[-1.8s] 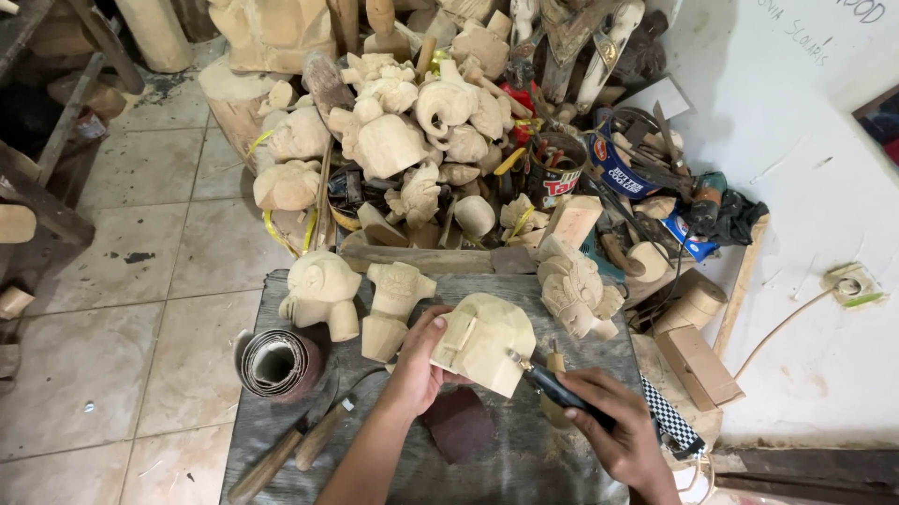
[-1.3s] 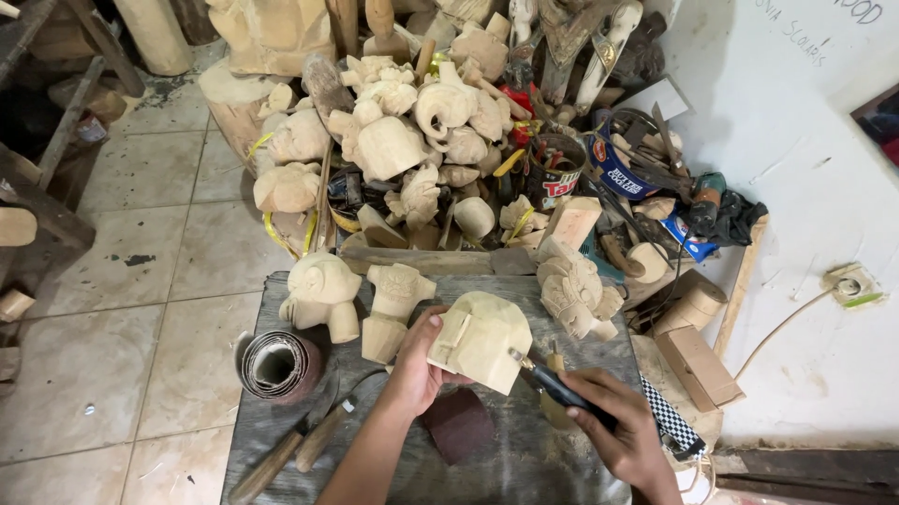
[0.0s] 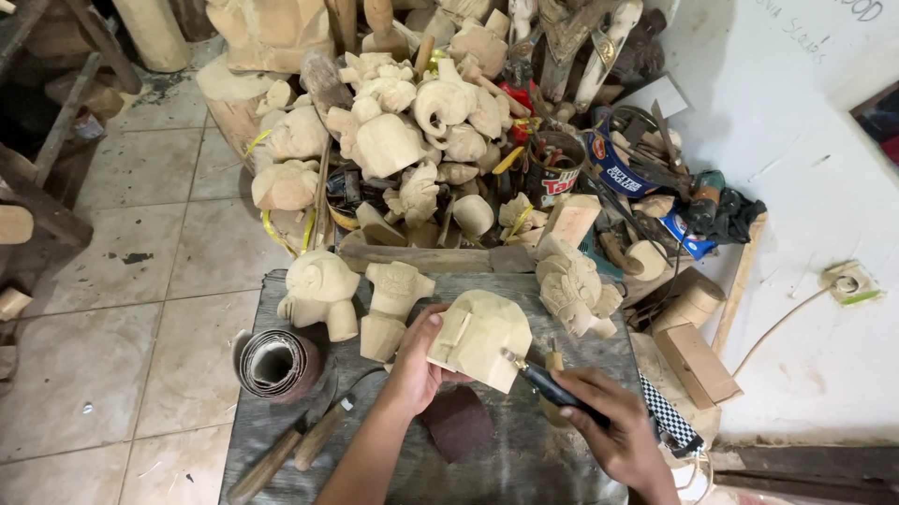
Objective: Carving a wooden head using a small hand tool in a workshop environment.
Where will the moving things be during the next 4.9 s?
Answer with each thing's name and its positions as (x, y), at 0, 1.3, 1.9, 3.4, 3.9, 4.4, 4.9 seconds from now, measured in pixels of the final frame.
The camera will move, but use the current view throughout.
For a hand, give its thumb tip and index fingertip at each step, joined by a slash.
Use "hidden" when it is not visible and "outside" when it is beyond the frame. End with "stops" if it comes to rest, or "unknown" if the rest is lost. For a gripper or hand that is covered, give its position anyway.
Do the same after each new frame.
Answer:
pale rough-carved wooden head block: (480, 339) (486, 352) stops
black handheld rotary carving tool: (558, 391) (574, 366) (572, 365) (574, 362) (573, 360) (578, 365) (581, 371)
right hand: (563, 410)/(554, 376) (579, 384)/(573, 349) (578, 382)/(572, 347) (581, 384)/(577, 347) (579, 379)/(574, 344) (583, 384)/(577, 350) (586, 391)/(579, 358)

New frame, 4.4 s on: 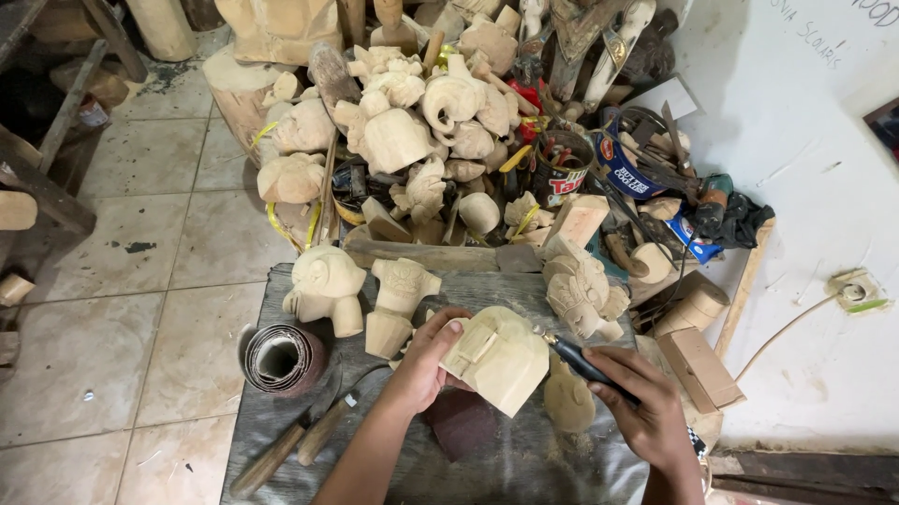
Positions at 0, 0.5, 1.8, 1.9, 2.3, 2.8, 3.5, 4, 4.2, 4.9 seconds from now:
black handheld rotary carving tool: (587, 368) (590, 375) (592, 382) (593, 383) (577, 399) (574, 403) (584, 391) (582, 390) (574, 403) (575, 398)
right hand: (592, 387)/(587, 353) (595, 394)/(589, 361) (598, 402)/(590, 367) (598, 404)/(591, 368) (588, 417)/(579, 385) (584, 422)/(574, 388) (593, 412)/(585, 377) (590, 413)/(582, 377) (584, 423)/(572, 390) (584, 418)/(576, 384)

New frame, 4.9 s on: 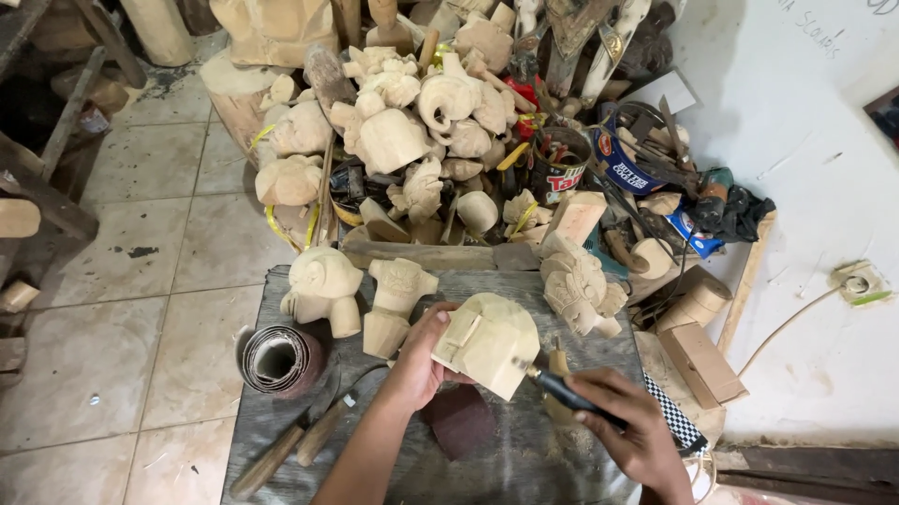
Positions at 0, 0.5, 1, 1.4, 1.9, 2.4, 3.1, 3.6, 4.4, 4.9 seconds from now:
right hand: (579, 416)/(570, 382) (569, 427)/(554, 393) (572, 420)/(560, 385) (575, 422)/(560, 390) (576, 415)/(568, 379) (582, 409)/(575, 371) (573, 424)/(560, 389) (572, 423)/(558, 388) (575, 421)/(563, 385) (583, 412)/(574, 374)

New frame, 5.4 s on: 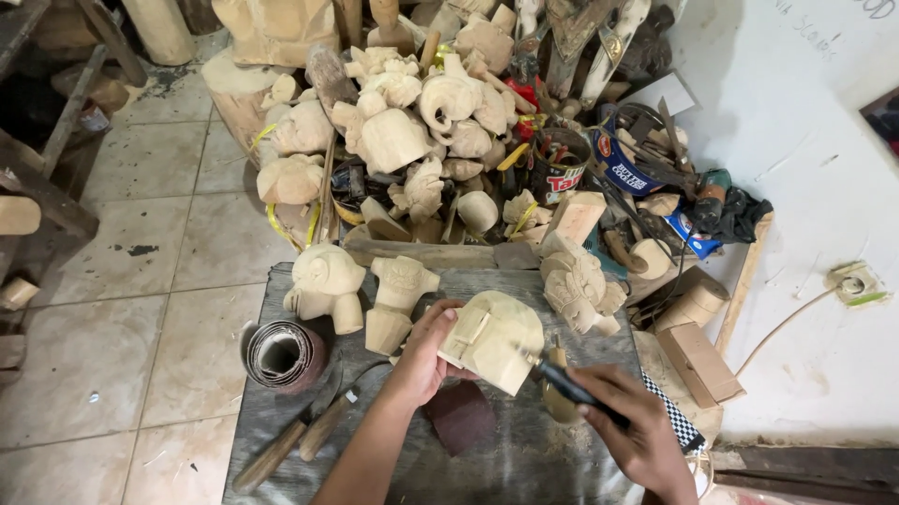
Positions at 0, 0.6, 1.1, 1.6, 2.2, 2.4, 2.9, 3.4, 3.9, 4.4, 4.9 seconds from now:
black handheld rotary carving tool: (573, 389) (563, 405) (573, 385) (566, 401) (572, 389) (573, 391) (568, 400) (576, 384) (566, 399) (581, 381) (567, 400)
right hand: (581, 409)/(570, 370) (573, 421)/(556, 386) (577, 408)/(572, 367) (575, 418)/(558, 387) (577, 408)/(564, 369) (576, 411)/(565, 371) (569, 419)/(556, 378) (582, 405)/(571, 364) (572, 418)/(557, 386) (586, 400)/(576, 362) (574, 421)/(560, 385)

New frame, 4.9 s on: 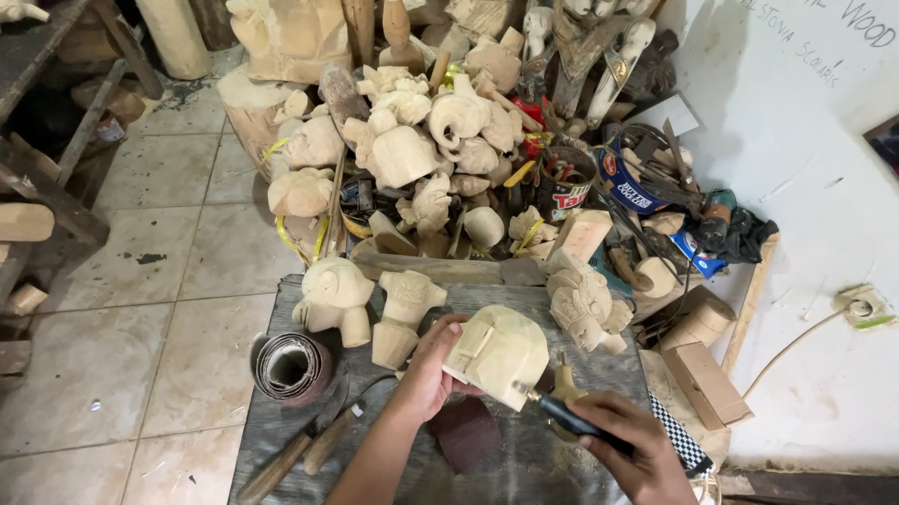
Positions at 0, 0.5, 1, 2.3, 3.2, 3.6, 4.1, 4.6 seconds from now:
black handheld rotary carving tool: (573, 418) (581, 408) (577, 411) (575, 418) (585, 397) (585, 403) (566, 422) (578, 406)
right hand: (580, 439)/(567, 403) (587, 428)/(575, 389) (581, 428)/(565, 392) (581, 436)/(568, 398) (591, 419)/(585, 378) (589, 421)/(581, 383) (573, 441)/(557, 404) (584, 425)/(570, 387)

